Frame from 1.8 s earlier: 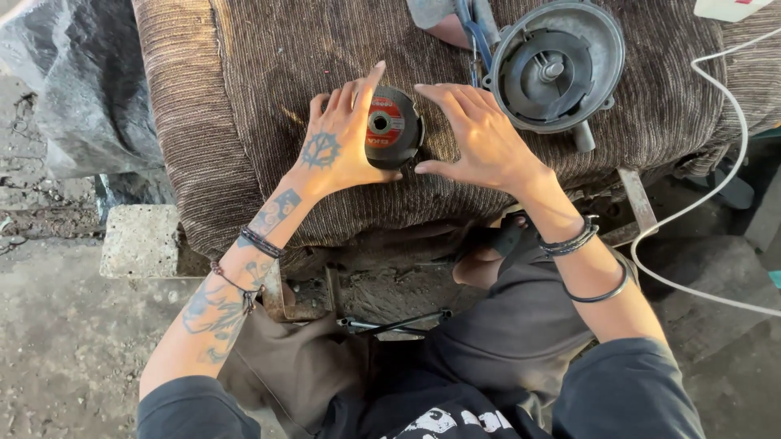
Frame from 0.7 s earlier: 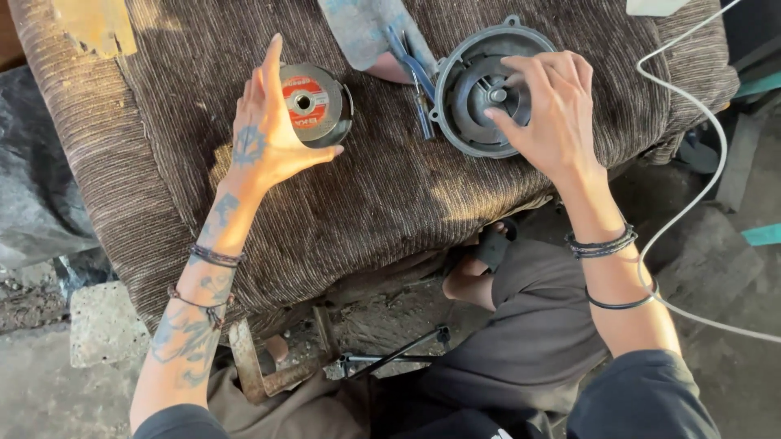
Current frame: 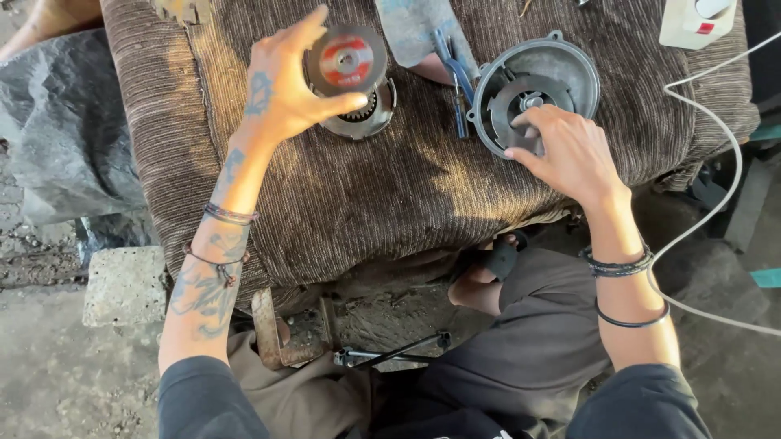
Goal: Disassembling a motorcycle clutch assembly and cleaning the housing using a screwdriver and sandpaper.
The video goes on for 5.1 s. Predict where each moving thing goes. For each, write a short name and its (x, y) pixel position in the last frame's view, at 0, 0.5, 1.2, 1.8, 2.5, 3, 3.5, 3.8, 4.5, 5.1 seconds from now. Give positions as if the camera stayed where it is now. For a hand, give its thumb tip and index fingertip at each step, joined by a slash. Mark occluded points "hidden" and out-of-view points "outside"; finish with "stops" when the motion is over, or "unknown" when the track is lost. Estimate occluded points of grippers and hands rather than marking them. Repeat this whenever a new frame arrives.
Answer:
grinding disc with red label: (347, 61) (289, 9) (298, 14) (300, 20) (299, 19) (303, 20) (302, 21) (305, 24) (354, 81) (353, 89)
flat ring-shaped clutch plate: (531, 112) (404, 114) (349, 98) (348, 99) (347, 99) (349, 97) (347, 96) (347, 96) hidden hidden
left hand: (369, 96)/(322, 9) (305, 37)/outside (315, 58)/outside (316, 62)/outside (315, 61)/outside (319, 62)/outside (317, 62)/outside (321, 66)/outside (364, 126)/(341, 35) (362, 134)/(343, 54)
right hand: (508, 155)/(516, 124) (395, 167)/(392, 142) (354, 136)/(350, 116) (368, 132)/(353, 119) (351, 141)/(350, 120) (356, 138)/(348, 118) (351, 137)/(344, 115) (352, 137)/(344, 117) (406, 79)/(397, 74) (412, 85)/(405, 79)

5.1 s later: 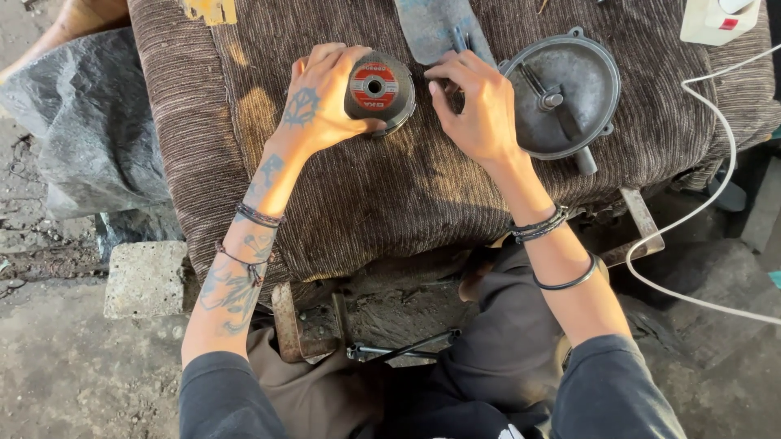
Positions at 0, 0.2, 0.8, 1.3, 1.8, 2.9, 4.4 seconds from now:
round grey metal housing cover with spout: (559, 98) (559, 98) (559, 98) (549, 101) (459, 183) (409, 206) (407, 208)
blue-handled brush: (460, 43) (460, 43) (460, 43) (460, 43) (460, 43) (482, 84) (535, 120)
left hand: (382, 131)/(365, 52) (382, 129)/(366, 54) (386, 131)/(373, 44) (437, 117)/(427, 43) (470, 214)/(472, 140) (407, 272)/(437, 200) (418, 273)/(420, 181)
right hand: (435, 82)/(429, 76) (430, 89)/(425, 85) (500, 48)/(493, 37) (596, 74)/(603, 108) (497, 157)/(483, 152) (496, 114)/(502, 89) (535, 116)/(528, 97)

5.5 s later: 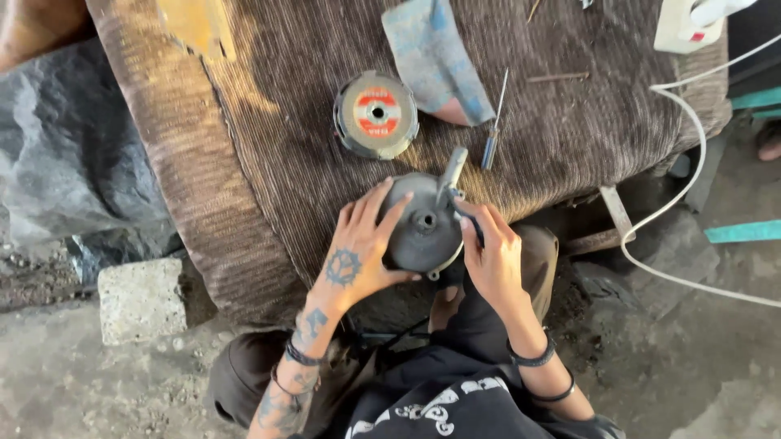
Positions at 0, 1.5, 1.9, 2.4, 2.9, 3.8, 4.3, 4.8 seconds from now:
blue-handled brush: (471, 227) (479, 253) (475, 254) (469, 281) (468, 267) (469, 186) (478, 228) (478, 277)
right hand: (466, 220)/(454, 204) (466, 239)/(455, 225) (461, 239)/(452, 225) (452, 263)/(441, 249) (454, 252)/(444, 235) (464, 185)/(453, 169) (470, 223)/(460, 208) (465, 263)/(453, 248)

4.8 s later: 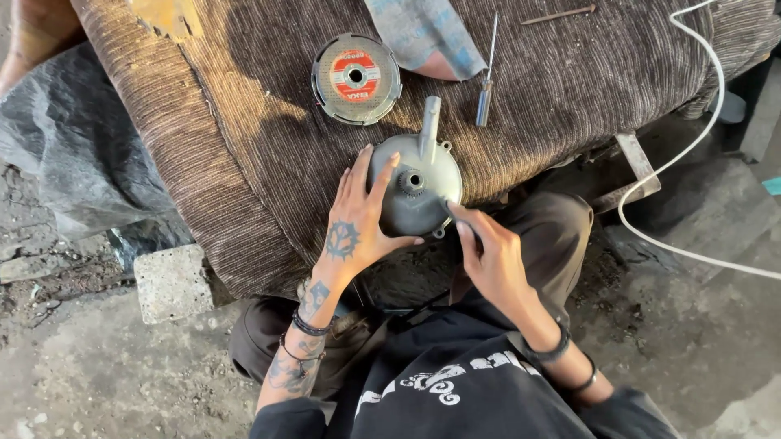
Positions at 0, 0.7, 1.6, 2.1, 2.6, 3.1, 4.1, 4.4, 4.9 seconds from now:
blue-handled brush: (471, 234) (454, 202) (440, 196) (438, 166) (458, 185) (470, 237) (454, 217) stops
left hand: (420, 244)/(397, 154) (421, 244)/(398, 156) (416, 246)/(392, 156) (411, 250)/(389, 156) (416, 248)/(399, 162) (417, 248)/(403, 163) (412, 200)/(413, 180) stops
right hand: (459, 222)/(446, 207) (444, 197)/(433, 179) (444, 195)/(424, 176) (438, 165)/(425, 150) (457, 181)/(440, 164) (461, 222)/(446, 211) (425, 231)/(447, 185) (425, 228)/(446, 182) (424, 230)/(448, 189)

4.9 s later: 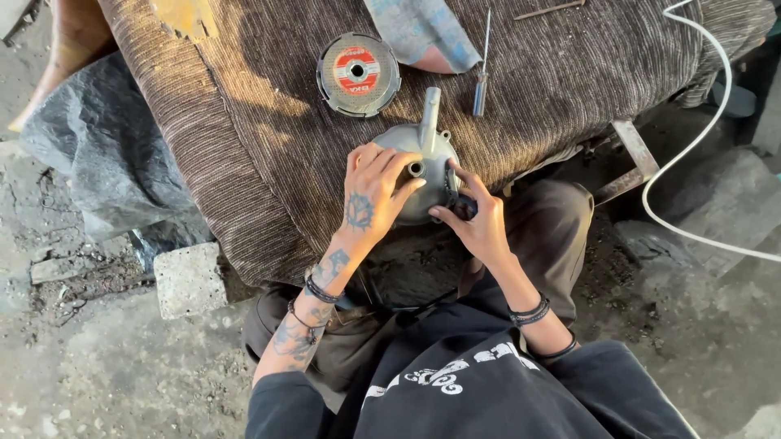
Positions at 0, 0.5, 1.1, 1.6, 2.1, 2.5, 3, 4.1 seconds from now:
blue-handled brush: (459, 198) (458, 199) (464, 206) (467, 230) (471, 188) (474, 205) (471, 234) (469, 183)
right hand: (431, 213)/(454, 171) (430, 211)/(450, 167) (449, 211)/(463, 164) (454, 215)/(441, 198) (460, 174)/(447, 155) (462, 192)/(451, 171) (455, 216)/(445, 199) (456, 166)/(447, 146)

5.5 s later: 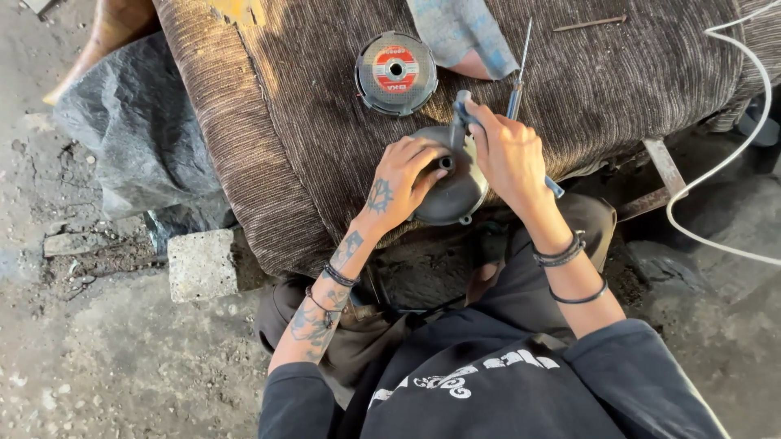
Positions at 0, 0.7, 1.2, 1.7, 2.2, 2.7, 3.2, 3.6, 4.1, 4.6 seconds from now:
blue-handled brush: (498, 141) (501, 175) (502, 181) (501, 229) (535, 224) (560, 215) (488, 211) (480, 153) (495, 212) (487, 232)
left hand: (449, 169)/(448, 154) (448, 169)/(450, 152) (450, 170)/(450, 153) (451, 176)/(452, 155) (463, 190)/(459, 173) (464, 168)/(439, 167) (444, 184)/(440, 151) (439, 175)/(433, 154) (442, 175)/(435, 159) (441, 176)/(435, 164)
right hand: (475, 130)/(469, 110) (477, 162)/(469, 143) (481, 168)/(473, 148) (485, 215)/(476, 197) (528, 219)/(523, 202) (565, 214)/(571, 189) (479, 204)/(468, 185) (472, 142)/(461, 115) (489, 202)/(478, 177) (484, 218)/(478, 198)

